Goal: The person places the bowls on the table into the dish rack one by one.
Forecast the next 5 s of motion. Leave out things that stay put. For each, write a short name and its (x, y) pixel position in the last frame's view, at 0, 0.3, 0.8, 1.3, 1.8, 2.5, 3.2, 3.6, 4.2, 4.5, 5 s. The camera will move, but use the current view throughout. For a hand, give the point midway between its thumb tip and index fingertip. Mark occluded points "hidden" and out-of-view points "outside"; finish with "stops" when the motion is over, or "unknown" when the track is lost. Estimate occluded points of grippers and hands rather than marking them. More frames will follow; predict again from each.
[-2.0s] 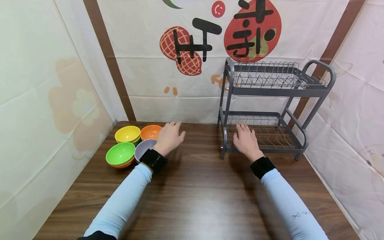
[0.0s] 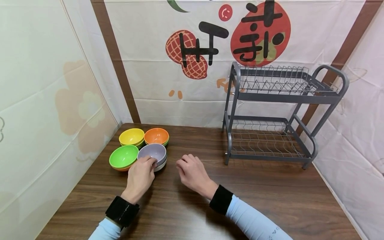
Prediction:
lavender bowl: (152, 153) (153, 153) (160, 147) (177, 146) (190, 145) (201, 145) (220, 141) (240, 133) (252, 118) (242, 120) (237, 120)
left hand: (148, 164) (147, 162) (154, 159) (170, 159) (180, 159) (190, 159) (207, 149) (208, 137) (221, 144) stops
right hand: (170, 166) (170, 164) (176, 156) (185, 155) (195, 153) (199, 159) (215, 154) (239, 146) (250, 122) (240, 122) (233, 121)

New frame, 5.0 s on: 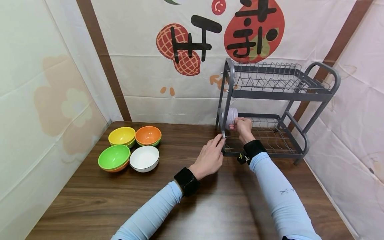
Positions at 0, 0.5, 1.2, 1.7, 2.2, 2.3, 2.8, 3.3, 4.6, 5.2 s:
white bowl: (145, 159) (145, 159) (145, 159) (145, 159) (145, 159) (145, 159) (145, 159) (145, 159) (149, 155) (163, 149)
left hand: (215, 145) (215, 144) (215, 144) (211, 145) (206, 151) (205, 152) (187, 149) (149, 157) (145, 166) (159, 162)
right hand: (227, 119) (226, 118) (227, 113) (227, 121) (220, 135) (220, 135) (207, 139) (174, 153) (172, 159) (176, 156)

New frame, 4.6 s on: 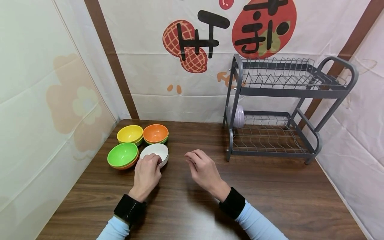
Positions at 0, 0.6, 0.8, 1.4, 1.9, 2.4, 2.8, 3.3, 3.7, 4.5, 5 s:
white bowl: (155, 153) (170, 148) (175, 146) (194, 138) (209, 136) (221, 135) (232, 133) (253, 126) (263, 110) (254, 111) (252, 115)
left hand: (152, 164) (166, 161) (170, 158) (187, 151) (200, 150) (211, 149) (218, 146) (226, 136) (224, 139) stops
right hand: (178, 158) (182, 155) (185, 152) (195, 148) (207, 149) (215, 150) (223, 149) (251, 133) (263, 111) (254, 107) (251, 112)

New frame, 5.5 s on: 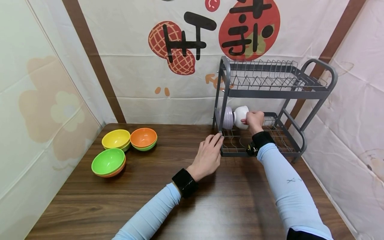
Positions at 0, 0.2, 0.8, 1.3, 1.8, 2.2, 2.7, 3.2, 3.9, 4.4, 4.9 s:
right hand: (240, 113) (239, 114) (237, 113) (238, 109) (233, 115) (217, 131) (202, 141) (183, 153) (162, 175) (158, 181) (156, 183)

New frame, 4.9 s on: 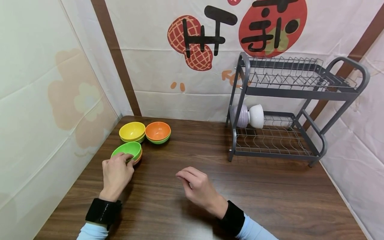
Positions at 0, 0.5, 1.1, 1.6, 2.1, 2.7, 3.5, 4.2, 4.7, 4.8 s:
green bowl: (127, 151) (129, 147) (155, 140) (180, 146) (191, 145) (205, 142) (258, 128) (279, 110) (282, 106) (281, 106)
left hand: (125, 159) (125, 156) (151, 150) (173, 158) (182, 158) (193, 155) (220, 142) (225, 145) stops
right hand: (169, 176) (172, 174) (184, 161) (187, 159) (191, 157) (202, 156) (258, 137) (281, 113) (282, 104) (283, 103)

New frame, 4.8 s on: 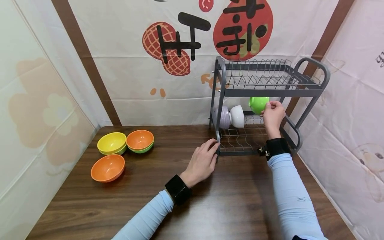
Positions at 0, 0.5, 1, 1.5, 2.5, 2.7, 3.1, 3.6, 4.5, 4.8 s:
green bowl: (259, 105) (254, 111) (251, 114) (250, 116) stops
left hand: (211, 149) (211, 150) (211, 150) (212, 151) (213, 152) (213, 152) (213, 152) (212, 153) (199, 153) (187, 151)
right hand: (260, 102) (255, 110) (249, 111) (248, 114) (249, 116) (249, 116) (249, 113) (246, 110) (204, 143) (196, 148)

